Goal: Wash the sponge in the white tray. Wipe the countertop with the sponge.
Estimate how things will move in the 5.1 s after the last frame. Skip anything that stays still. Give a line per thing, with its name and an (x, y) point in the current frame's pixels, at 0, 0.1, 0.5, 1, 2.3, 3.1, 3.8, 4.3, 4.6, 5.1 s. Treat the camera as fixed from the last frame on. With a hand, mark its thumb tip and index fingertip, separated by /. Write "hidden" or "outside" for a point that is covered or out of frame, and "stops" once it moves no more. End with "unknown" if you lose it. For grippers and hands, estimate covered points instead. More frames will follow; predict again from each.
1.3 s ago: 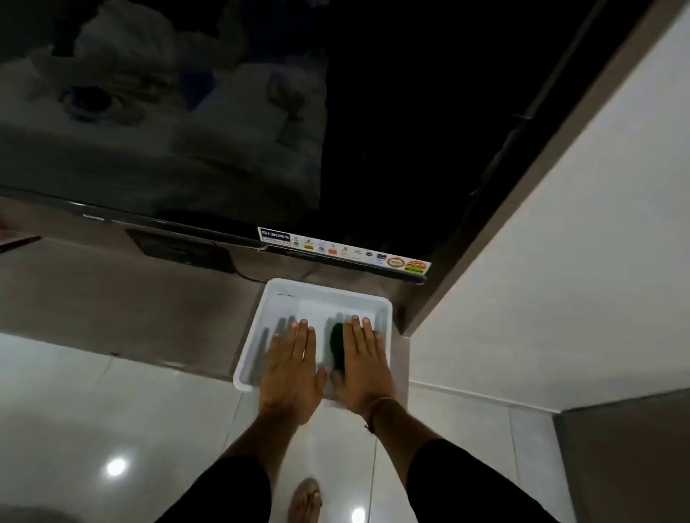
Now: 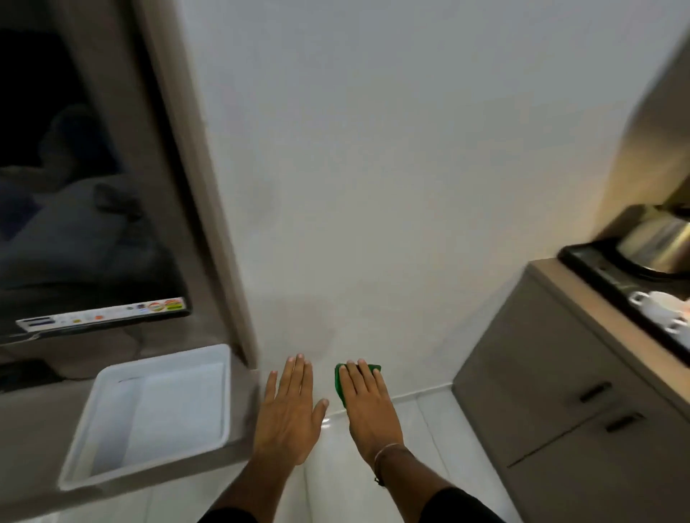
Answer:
green sponge: (351, 382) (423, 389) (669, 434) outside outside outside outside outside outside outside
left hand: (340, 398)/(319, 357) (402, 402)/(379, 355) (615, 421)/(589, 376) outside outside outside outside outside stops
right hand: (376, 405)/(359, 362) (438, 411)/(420, 367) (679, 465)/(675, 409) outside outside outside outside outside outside outside

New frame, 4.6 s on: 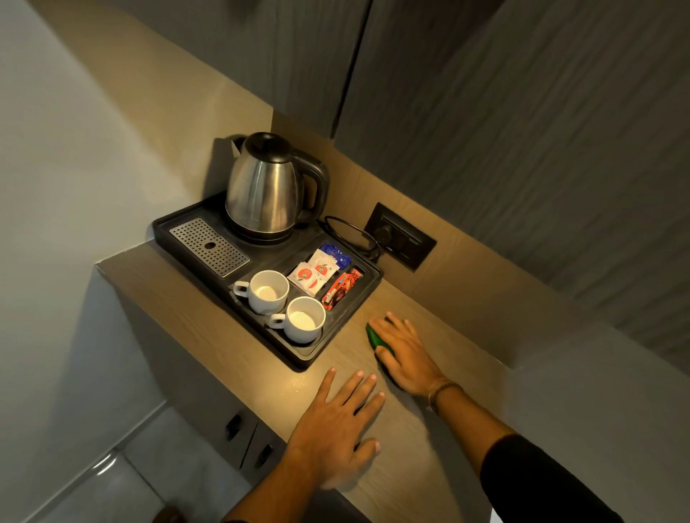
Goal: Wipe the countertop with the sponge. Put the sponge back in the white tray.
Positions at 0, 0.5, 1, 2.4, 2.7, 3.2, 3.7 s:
green sponge: (383, 340) (426, 357) (434, 412) outside outside hidden hidden
left hand: (381, 437)/(383, 389) (381, 436)/(383, 389) (380, 440)/(381, 391) outside unknown
right hand: (384, 352)/(377, 325) (421, 365)/(419, 338) (420, 429)/(426, 394) outside outside unknown

